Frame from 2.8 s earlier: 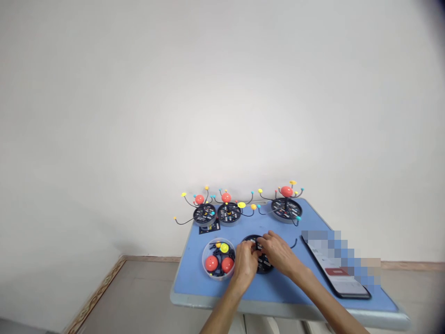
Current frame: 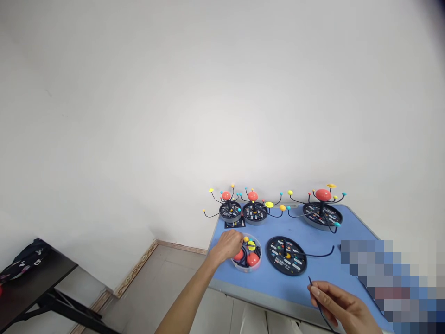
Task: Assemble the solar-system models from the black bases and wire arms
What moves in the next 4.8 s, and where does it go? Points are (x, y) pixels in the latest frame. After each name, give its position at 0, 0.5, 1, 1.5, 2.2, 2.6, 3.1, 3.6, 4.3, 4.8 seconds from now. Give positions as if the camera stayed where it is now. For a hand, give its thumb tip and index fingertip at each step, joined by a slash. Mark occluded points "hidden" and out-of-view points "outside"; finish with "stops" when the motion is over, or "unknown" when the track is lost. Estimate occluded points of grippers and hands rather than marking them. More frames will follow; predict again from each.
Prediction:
long curved black wire arm: (321, 309) (315, 310) (295, 305) (294, 312) (296, 313) (299, 313) (276, 277) (291, 287) (350, 330) (336, 319)
flat black connector with ring end: hidden hidden (256, 254) (255, 267) (252, 287) (273, 303) (260, 282) (280, 300) (287, 310) (285, 315)
left hand: (236, 242)/(241, 249) (239, 240)/(242, 243) (250, 258)/(253, 251) (240, 262)/(244, 261) (247, 272)/(252, 276) (265, 282)/(271, 290) (254, 262)/(256, 266) (266, 278)/(267, 278) (276, 326)/(275, 309) (275, 328)/(276, 313)
right hand: (308, 284)/(308, 296) (295, 275)/(296, 292) (276, 272)/(280, 293) (270, 276)/(272, 294) (272, 278)/(271, 295) (270, 282)/(273, 300) (285, 279)/(275, 277) (282, 284)/(275, 281) (328, 328)/(319, 327) (315, 322)/(308, 319)

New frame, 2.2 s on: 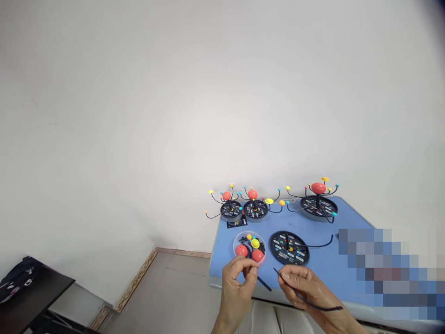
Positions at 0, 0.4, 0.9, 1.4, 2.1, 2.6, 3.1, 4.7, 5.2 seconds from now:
long curved black wire arm: (306, 301) (308, 301) (284, 269) (298, 278) (356, 309) (343, 301) (349, 310) (339, 296) (316, 270)
flat black connector with ring end: (261, 281) (283, 294) (269, 276) (289, 291) (297, 299) (296, 304) (291, 304) (297, 304) (291, 298)
left hand: (256, 267)/(261, 271) (273, 275)/(280, 283) (261, 257)/(263, 261) (274, 272)/(274, 272) (289, 315)/(286, 299) (287, 317)/(287, 304) (280, 308)/(281, 299) (279, 306)/(282, 301) (283, 306)/(282, 299)
right hand: (280, 270)/(280, 287) (279, 274)/(282, 292) (293, 269)/(282, 269) (290, 275)/(282, 274) (336, 311)/(328, 311) (324, 307)/(317, 305) (332, 307)/(322, 305) (318, 294)/(314, 302) (305, 286)/(299, 283)

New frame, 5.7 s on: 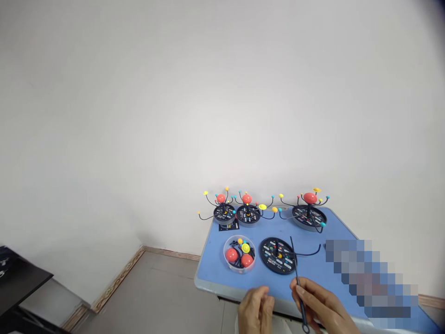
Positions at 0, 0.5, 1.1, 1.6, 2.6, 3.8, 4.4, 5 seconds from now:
long curved black wire arm: (296, 266) (289, 279) (266, 254) (258, 238) (252, 227) (259, 236) (257, 232) (257, 232)
flat black connector with ring end: (304, 315) (306, 310) (297, 291) (285, 254) (273, 238) (275, 247) hidden hidden
left hand: (267, 297)/(271, 289) (234, 263)/(239, 264) (273, 250)/(270, 259) (264, 232)/(262, 239) (268, 225)/(264, 232) (273, 254)/(270, 249) (227, 272)/(231, 260) (226, 270)/(230, 264)
right hand: (293, 281)/(293, 300) (289, 281)/(281, 293) (278, 267)/(282, 289) (292, 256)/(288, 255) (276, 236)/(273, 238) (283, 250)/(281, 253) (262, 254)/(255, 261) (245, 240)/(240, 250)

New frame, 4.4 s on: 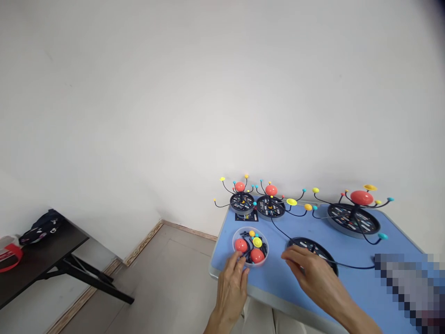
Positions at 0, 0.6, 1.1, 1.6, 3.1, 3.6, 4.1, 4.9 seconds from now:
flat black connector with ring end: hidden hidden hidden hidden (281, 269) (297, 283) (288, 279) (267, 291)
short curved black wire arm: hidden hidden hidden hidden hidden (250, 215) (276, 253) (279, 273)
left hand: (244, 268)/(249, 256) (243, 265)/(248, 259) (242, 266)/(248, 257) (242, 266)/(248, 259) (245, 237)/(251, 240) (247, 230)/(252, 233) (279, 265)/(281, 257) (267, 278)/(272, 279)
right hand: (289, 257)/(279, 263) (267, 236)/(259, 246) (263, 233)/(261, 241) (260, 241)/(260, 248) (276, 261)/(279, 274) (294, 273)/(294, 290) (284, 272)/(284, 287) (286, 279)/(274, 273)

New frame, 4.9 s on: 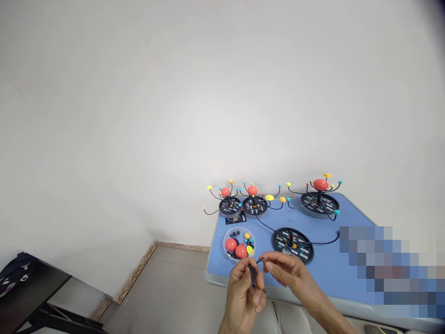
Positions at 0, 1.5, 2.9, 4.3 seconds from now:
flat black connector with ring end: (253, 277) (272, 281) (263, 281) (251, 276)
short curved black wire arm: (261, 260) (282, 269) (294, 269) (285, 265)
left hand: (251, 266)/(256, 267) (269, 289)/(272, 282) (254, 289)/(252, 278) (245, 287)/(242, 277)
right hand: (265, 263)/(259, 262) (282, 266)/(283, 267) (289, 265)/(285, 266) (282, 264)/(277, 265)

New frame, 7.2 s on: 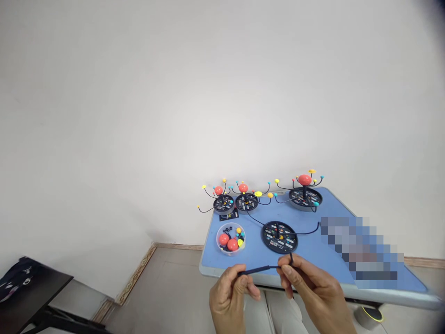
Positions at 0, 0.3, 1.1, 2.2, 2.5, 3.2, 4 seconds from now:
flat black connector with ring end: (255, 270) (254, 267) (261, 270) (283, 228) (281, 230) (281, 240) (279, 237)
short curved black wire arm: (286, 264) (283, 263) (282, 262) (300, 241) (293, 247) (291, 256) (290, 259)
left hand: (243, 273)/(244, 267) (243, 269)/(243, 264) (250, 272)/(249, 269) (276, 221)/(281, 219) (276, 225)/(283, 224) (275, 234)/(284, 231) (264, 234)/(268, 226)
right hand: (284, 264)/(278, 269) (280, 262)/(278, 275) (274, 258)/(273, 270) (286, 231)/(284, 229) (285, 237)/(280, 233) (280, 247)/(279, 241) unknown

